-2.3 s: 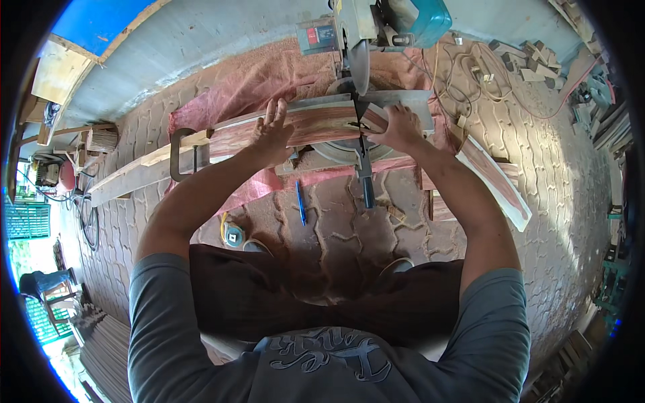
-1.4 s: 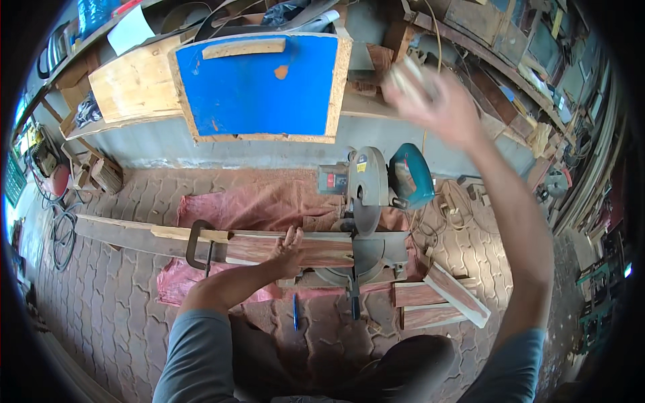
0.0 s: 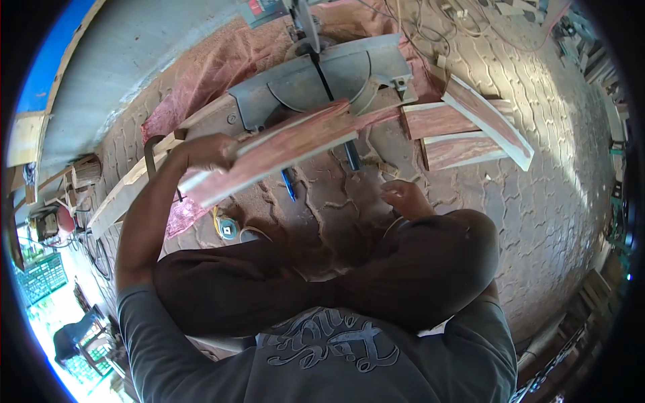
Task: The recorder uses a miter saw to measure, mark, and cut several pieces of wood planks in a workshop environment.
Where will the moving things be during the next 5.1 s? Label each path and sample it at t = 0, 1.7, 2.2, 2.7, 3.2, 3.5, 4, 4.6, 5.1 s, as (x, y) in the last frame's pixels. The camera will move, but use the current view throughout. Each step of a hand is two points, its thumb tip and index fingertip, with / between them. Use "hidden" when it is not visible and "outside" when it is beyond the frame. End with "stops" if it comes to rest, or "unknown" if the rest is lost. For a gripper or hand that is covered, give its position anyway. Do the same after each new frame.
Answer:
reddish plank with a dark knot at one end: (272, 152) (520, 247) (529, 244) (523, 240) (523, 218) (486, 235) (475, 226) stops
left hand: (226, 172)/(234, 156) (257, 211)/(261, 190) (246, 211)/(248, 189) (246, 211)/(248, 189) (247, 207)/(249, 186) (245, 207)/(245, 187) (242, 206)/(241, 187) (243, 203)/(243, 182) (236, 216)/(234, 198)
right hand: (385, 193)/(387, 188) (555, 242)/(553, 233) (572, 231)/(560, 228) (552, 210)/(543, 210) (541, 199)/(528, 203) (495, 204)/(492, 215) (432, 221)/(432, 217) (447, 148)/(457, 132) (464, 130)/(476, 96)

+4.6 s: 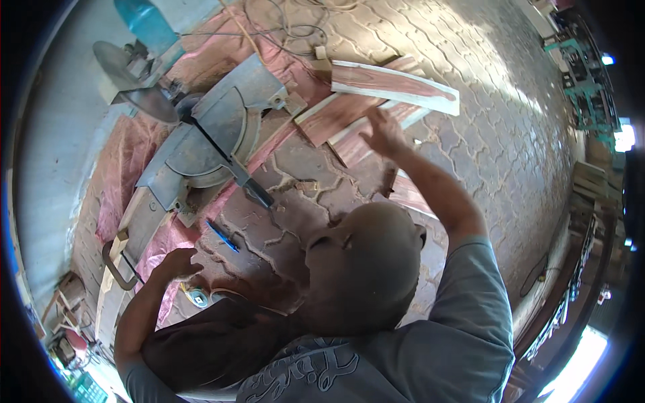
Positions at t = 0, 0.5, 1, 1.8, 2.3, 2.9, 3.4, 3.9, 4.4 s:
red plank with pale edges: (396, 85) (394, 85) (348, 145) (306, 183) (284, 184) (179, 185) (184, 186) (182, 184) (164, 190)
left hand: (201, 270)/(194, 251) (201, 284)/(194, 268) (231, 254)/(225, 237) (250, 214)/(249, 216) (224, 221)/(227, 213) (155, 233)/(150, 225) (147, 226)/(155, 232) (158, 232)/(165, 235) (155, 236)/(150, 238)
right hand: (362, 135)/(365, 113) (376, 106)/(374, 67) (351, 169)/(340, 121) (384, 172)/(386, 170) (377, 152)/(375, 161) (259, 118)/(267, 116) (268, 124)/(273, 125) (259, 127)/(265, 117) (239, 130)/(234, 125)

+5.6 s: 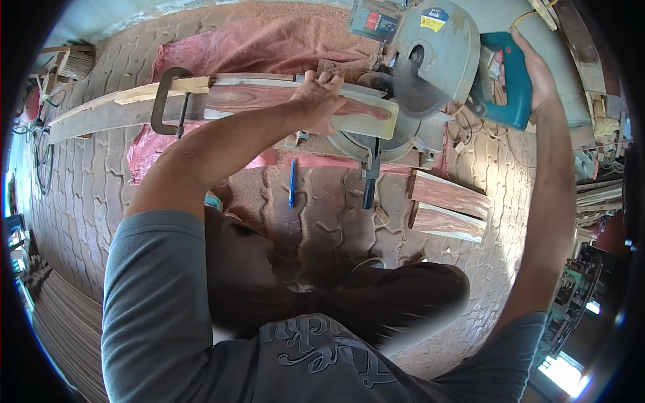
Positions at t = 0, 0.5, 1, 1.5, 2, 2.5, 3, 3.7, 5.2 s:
miter saw head with teal handle: (443, 58) (432, 86) (427, 98) (425, 102) (423, 104) (420, 114) (437, 90) (443, 43) (443, 43)
left hand: (329, 130)/(334, 104) (328, 129)/(333, 104) (330, 127)/(337, 100) (329, 127)/(337, 100) (331, 128)/(336, 99) (330, 124)/(337, 96) (316, 124)/(330, 92) (311, 126)/(319, 90) (312, 130)/(317, 94)
right hand: (509, 27)/(501, 45) (514, 87)/(495, 79) (506, 112)/(492, 98) (501, 121)/(492, 104) (497, 130)/(490, 111) (491, 138)/(483, 119) (505, 89)/(495, 82) (396, 140)/(399, 141) (356, 241)/(363, 226)

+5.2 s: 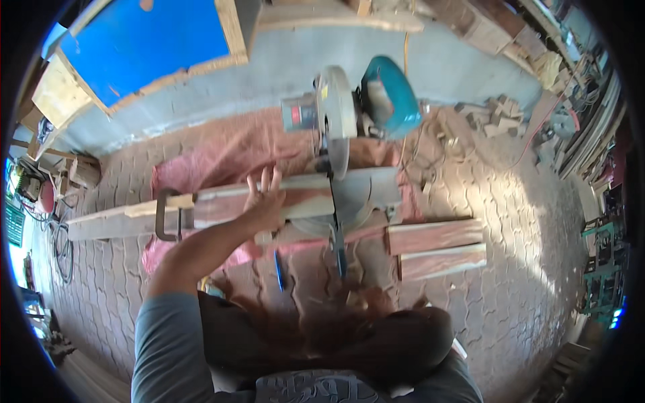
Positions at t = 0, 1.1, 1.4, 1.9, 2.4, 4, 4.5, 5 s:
red plank with pale edges: (264, 201) (267, 200) (266, 202) (274, 247) (365, 300) (437, 343) stops
pale plank with ragged red streaks: (443, 262) (443, 262) (443, 262) (443, 262) (443, 262) (443, 262) (437, 263) (431, 268)
left hand: (283, 222)/(278, 191) (284, 217)/(282, 190) (285, 216)/(281, 192) (282, 253)/(281, 248) (331, 311)/(333, 295) (271, 291)/(273, 278) (254, 289)/(255, 275) (246, 290)/(245, 274)
right hand: (357, 307)/(359, 293) (416, 4)/outside (443, 248)/(446, 238) (360, 305)/(363, 289) (362, 347)/(355, 332) (424, 277)/(430, 279) (453, 252)/(465, 253) (462, 247)/(470, 250)

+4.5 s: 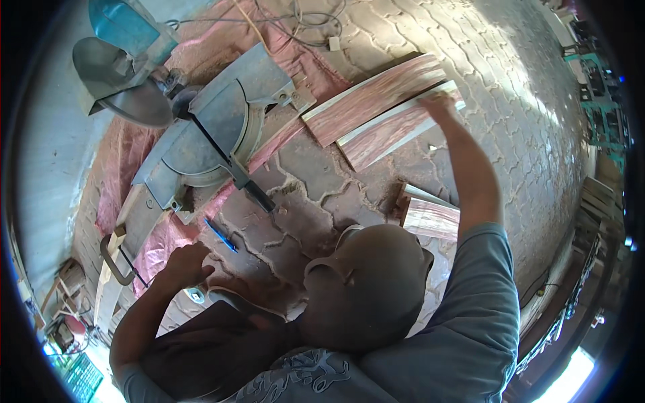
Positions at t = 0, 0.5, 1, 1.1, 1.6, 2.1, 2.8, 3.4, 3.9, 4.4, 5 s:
pale plank with ragged red streaks: (400, 126) (397, 136) (351, 165) (350, 164) (325, 218) (260, 213) (242, 189) (179, 183) (168, 179) (166, 181) (161, 188)
left hand: (211, 271)/(206, 254) (208, 275)/(200, 258) (200, 251)/(195, 232) (197, 252)/(193, 233) (226, 265)/(217, 230) (215, 250)/(215, 242) (186, 219)/(189, 220) (162, 239)/(156, 235) (152, 236)/(151, 241) (148, 235)/(145, 242) (195, 186)/(179, 159)
right hand: (417, 103)/(433, 98) (426, 93)/(439, 93) (380, 174)/(381, 136) (373, 185)/(358, 144) (371, 233)/(342, 195) (326, 180)/(320, 155) (354, 157)/(352, 154) (261, 133)/(262, 126) (241, 127)/(245, 117) (239, 127)/(242, 120) outside

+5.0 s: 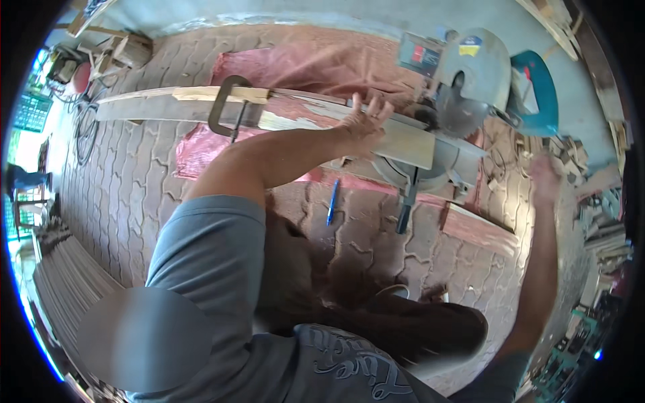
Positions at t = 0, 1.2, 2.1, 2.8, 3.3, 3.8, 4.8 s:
miter saw head with teal handle: (476, 79) (469, 114) (460, 134) (458, 138) (473, 103) (481, 75) (481, 75)
small pale wood offcut: hidden hidden hidden hidden (428, 151) (428, 151) (462, 159)
left hand: (369, 159)/(378, 131) (369, 157)/(379, 135) (367, 157)/(380, 134) (366, 154)/(377, 134) (363, 155)/(375, 129) (356, 152)/(360, 122) (350, 151)/(359, 118)
right hand: (543, 153)/(537, 154) (542, 110)/(526, 107) (528, 151)/(521, 137) (518, 169)/(513, 152) (539, 103)/(528, 100) (473, 150)/(472, 154) (467, 169)/(456, 168)

